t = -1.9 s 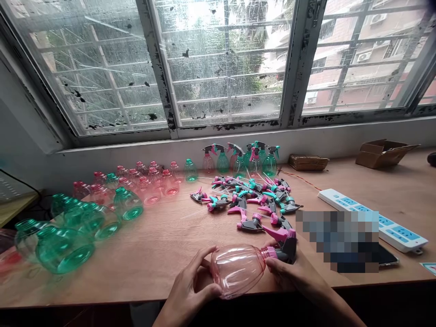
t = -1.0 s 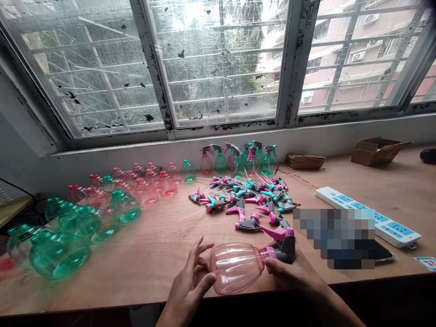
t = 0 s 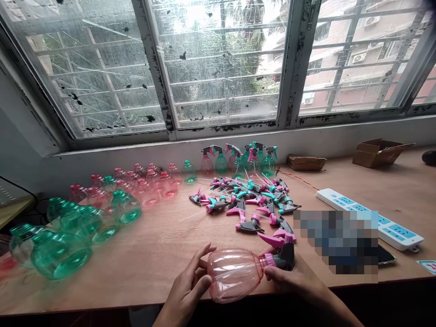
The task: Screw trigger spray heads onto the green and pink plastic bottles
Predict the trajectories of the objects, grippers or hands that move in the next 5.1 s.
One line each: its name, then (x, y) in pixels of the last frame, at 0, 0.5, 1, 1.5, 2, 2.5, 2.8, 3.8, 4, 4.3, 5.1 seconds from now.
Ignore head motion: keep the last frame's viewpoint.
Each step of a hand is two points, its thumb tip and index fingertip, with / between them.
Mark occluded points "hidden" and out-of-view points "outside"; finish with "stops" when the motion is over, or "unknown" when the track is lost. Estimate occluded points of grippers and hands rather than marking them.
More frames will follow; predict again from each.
left hand: (210, 272)/(213, 245) (221, 305)/(211, 244) (210, 283)/(211, 244) (221, 308)/(212, 245) (209, 275)/(213, 247) (216, 289)/(213, 250) (219, 301)/(211, 247) (216, 288)/(213, 246) (218, 295)/(211, 247) (219, 293)/(210, 245) (222, 296)/(215, 246)

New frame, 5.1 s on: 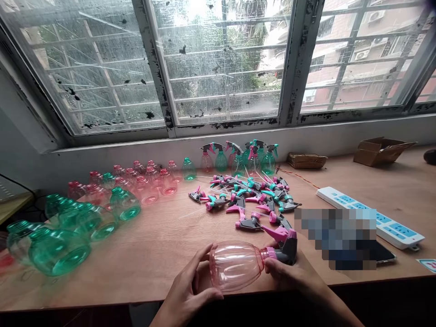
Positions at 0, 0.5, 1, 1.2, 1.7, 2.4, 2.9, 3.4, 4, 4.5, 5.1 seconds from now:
left hand: (222, 293)/(214, 244) (209, 281)/(210, 241) (224, 307)/(214, 245) (219, 297)/(213, 245) (222, 300)/(214, 245) (218, 293)/(209, 241) (210, 277)/(211, 240) (221, 311)/(214, 243) (222, 308)/(215, 245) (217, 294)/(216, 246) (224, 305)/(217, 246)
right hand: (263, 258)/(268, 260) (262, 266)/(264, 256) (264, 261)/(265, 255) (262, 264)/(264, 256) (262, 265)/(262, 256) (262, 266)/(258, 258) (262, 265)/(260, 255) (263, 263)/(262, 255) stops

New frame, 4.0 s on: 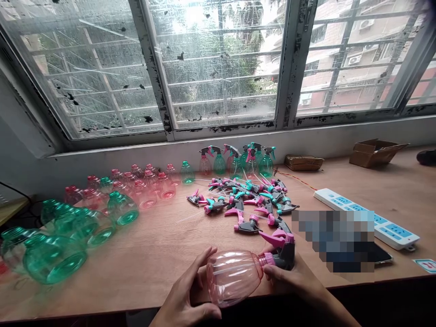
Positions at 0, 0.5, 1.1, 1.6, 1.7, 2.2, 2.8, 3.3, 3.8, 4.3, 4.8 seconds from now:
left hand: (221, 314)/(214, 249) (216, 300)/(215, 250) (223, 310)/(216, 250) (210, 294)/(212, 249) (213, 296)/(212, 249) (222, 309)/(213, 249) (214, 296)/(212, 248) (223, 319)/(214, 249) (213, 297)/(214, 249) (222, 306)/(214, 249) (215, 292)/(213, 248)

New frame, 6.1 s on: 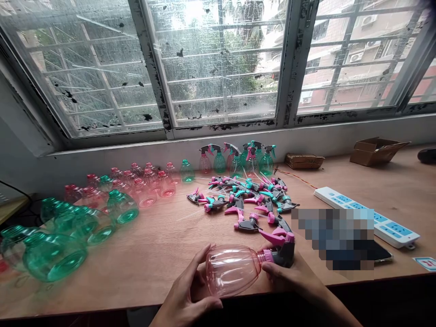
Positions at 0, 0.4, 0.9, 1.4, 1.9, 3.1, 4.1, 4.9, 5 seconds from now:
left hand: (221, 301)/(211, 245) (218, 300)/(213, 246) (219, 299)/(210, 244) (223, 304)/(212, 246) (217, 291)/(209, 245) (221, 302)/(209, 243) (222, 307)/(213, 246) stops

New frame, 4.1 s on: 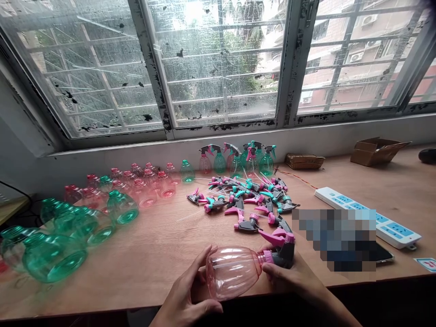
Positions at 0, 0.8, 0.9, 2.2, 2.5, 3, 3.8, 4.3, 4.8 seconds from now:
left hand: (222, 308)/(213, 247) (221, 306)/(212, 247) (222, 307)/(213, 247) (222, 313)/(212, 247) (214, 294)/(213, 247) (222, 309)/(213, 248) (216, 299)/(213, 249) (221, 308)/(212, 247) (215, 301)/(212, 247)

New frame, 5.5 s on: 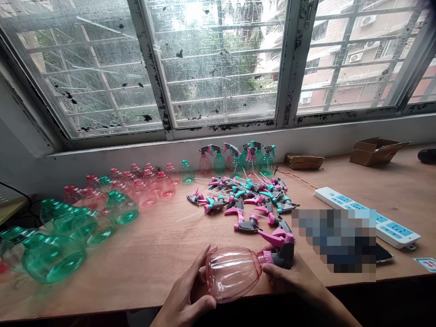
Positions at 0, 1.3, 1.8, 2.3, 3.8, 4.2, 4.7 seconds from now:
left hand: (217, 305)/(210, 248) (215, 304)/(209, 246) (221, 305)/(212, 246) (218, 306)/(212, 248) (222, 317)/(212, 249) (216, 299)/(213, 250) (222, 310)/(212, 248)

